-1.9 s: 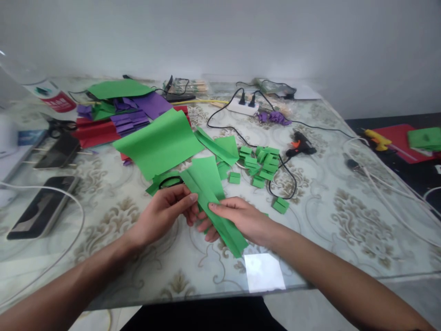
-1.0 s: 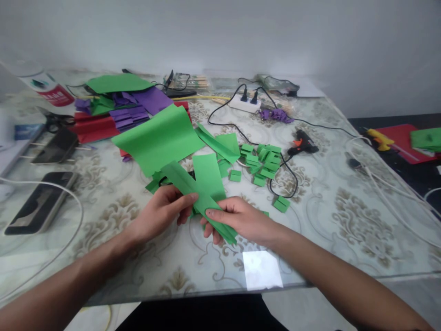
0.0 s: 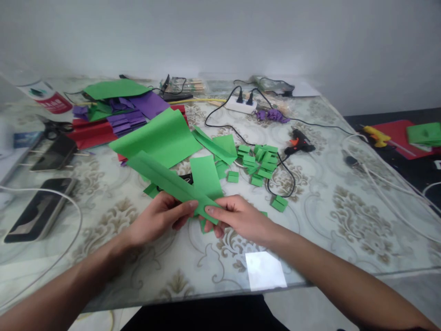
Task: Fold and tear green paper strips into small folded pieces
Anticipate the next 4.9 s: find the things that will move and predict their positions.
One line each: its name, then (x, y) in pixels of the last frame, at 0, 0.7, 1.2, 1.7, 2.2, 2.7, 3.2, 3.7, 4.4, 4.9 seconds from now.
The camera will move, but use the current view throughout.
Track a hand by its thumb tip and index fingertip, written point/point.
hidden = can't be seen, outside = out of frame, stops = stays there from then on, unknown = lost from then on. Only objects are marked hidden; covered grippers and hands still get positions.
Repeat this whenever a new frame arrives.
long folded green paper strip: (176, 187) (171, 187) (170, 187) (167, 186) (155, 194) (156, 193) (158, 194) (159, 190) (167, 185) (181, 193)
left hand: (198, 203)/(185, 224) (203, 208)/(191, 228) (205, 210)/(193, 227) (204, 209)/(195, 225) (200, 203)/(191, 226) (199, 204)/(191, 225) (200, 206)/(192, 224) (200, 203)/(190, 223) (188, 192)/(181, 206) (185, 188)/(176, 199)
right hand: (202, 207)/(206, 224) (201, 210)/(202, 223) (200, 212)/(202, 222) (202, 209)/(204, 220) (205, 203)/(211, 214) (204, 205)/(209, 216) (201, 206)/(206, 215) (202, 207)/(210, 219) (201, 206)/(206, 218) (198, 217)/(213, 225)

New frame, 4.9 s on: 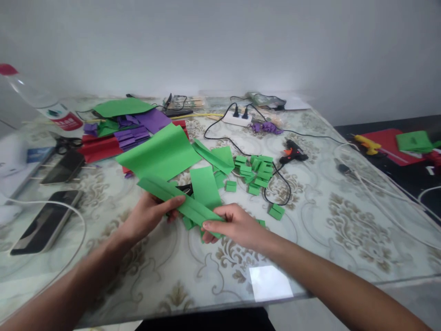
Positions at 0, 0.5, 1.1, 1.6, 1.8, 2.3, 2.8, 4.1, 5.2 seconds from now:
long folded green paper strip: (182, 203) (186, 213) (175, 195) (191, 211) (189, 211) (193, 209) (206, 226) (223, 245) (207, 225)
left hand: (186, 198)/(177, 209) (190, 206)/(179, 215) (178, 190)/(166, 202) (200, 214)/(190, 226) (202, 219)/(193, 229) (169, 187)/(159, 198) (196, 212)/(186, 224) (197, 213)/(188, 226) (188, 202)/(183, 214)
right hand: (198, 226)/(212, 234) (197, 226)/(226, 233) (206, 222)/(214, 228) (196, 226)/(199, 234) (195, 227)/(200, 236) (197, 225)/(204, 235) (196, 225)/(208, 237) (196, 225)/(218, 233) (195, 228)/(199, 238)

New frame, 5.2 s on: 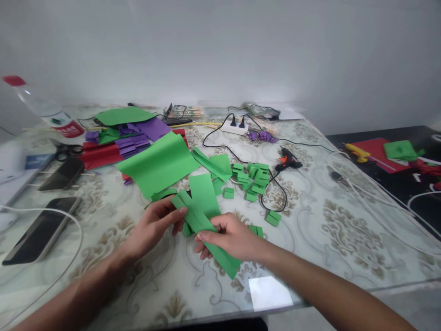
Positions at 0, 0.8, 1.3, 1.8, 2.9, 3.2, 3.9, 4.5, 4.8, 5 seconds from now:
long folded green paper strip: (206, 232) (182, 192) (186, 197) (188, 195) (195, 201) (186, 261) (180, 243) (177, 252) (180, 255) (184, 257)
left hand: (187, 208)/(181, 221) (163, 185)/(151, 195) (167, 199)/(167, 190) (168, 202)/(160, 188) (173, 216)/(175, 200) (195, 247)/(203, 218) (203, 231)/(202, 222) (204, 227)/(197, 239) (204, 227)/(200, 242) (208, 230)/(201, 243)
right hand: (194, 234)/(198, 245) (208, 210)/(216, 218) (214, 206)/(213, 198) (213, 206)/(215, 197) (222, 192)/(224, 195) (203, 223)/(206, 211) (205, 221)/(205, 208) (205, 212)/(208, 212) stops

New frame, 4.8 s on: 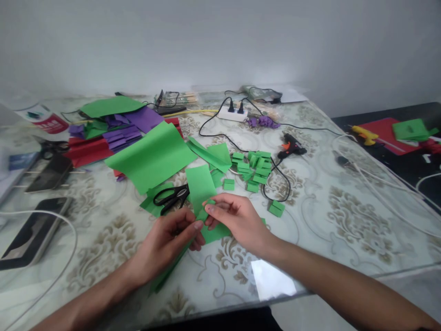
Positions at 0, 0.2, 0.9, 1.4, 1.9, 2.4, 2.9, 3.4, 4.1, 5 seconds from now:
long folded green paper strip: (178, 254) (182, 256) (195, 265) (203, 265) (218, 267) (220, 271) (222, 269) (218, 266) (219, 267) (219, 272)
left hand: (203, 223)/(199, 237) (206, 226)/(201, 239) (205, 228)/(196, 243) (206, 227)/(201, 244) (197, 221)/(199, 212) (200, 228)/(202, 223) (199, 229)/(203, 224) (199, 231)/(203, 226) (198, 232)/(200, 225) (197, 228)/(190, 242)
right hand: (202, 206)/(205, 207) (203, 207)/(207, 206) (202, 210)/(204, 212) (199, 210)/(204, 215) (199, 218)/(206, 222) (195, 229)/(204, 232) (196, 231)/(203, 233) (194, 234)/(203, 235) (196, 233)/(203, 235) (191, 235)/(205, 238)

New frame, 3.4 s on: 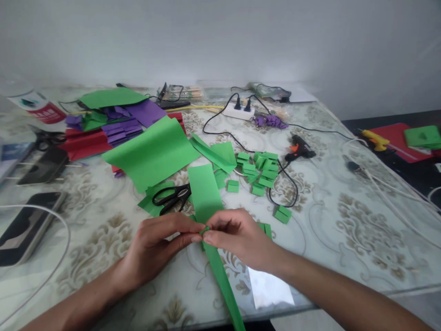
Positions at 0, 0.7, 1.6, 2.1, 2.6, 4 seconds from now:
long folded green paper strip: (222, 278) (222, 279) (221, 285) (221, 283) (231, 278) (206, 230)
left hand: (201, 236)/(205, 232) (200, 238)/(203, 231) (199, 233)/(191, 248) (197, 228)/(190, 247) (196, 224)/(194, 234) (192, 228)/(197, 226)
right hand: (196, 241)/(205, 241) (198, 240)/(205, 241) (193, 242)/(207, 245) (197, 228)/(203, 249) (193, 239)/(199, 253) (201, 235)/(200, 242)

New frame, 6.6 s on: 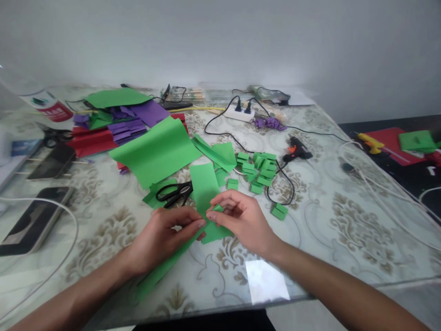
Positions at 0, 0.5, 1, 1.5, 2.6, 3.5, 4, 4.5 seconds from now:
long folded green paper strip: (177, 253) (177, 255) (175, 270) (171, 266) (170, 266) (172, 273) (175, 269) (181, 258)
right hand: (205, 214)/(211, 206) (212, 205)/(216, 204) (207, 221)/(206, 213) (203, 227)/(203, 218) (201, 231)/(203, 220) (197, 233)/(205, 232) (202, 222)/(210, 222) (206, 213)/(212, 217)

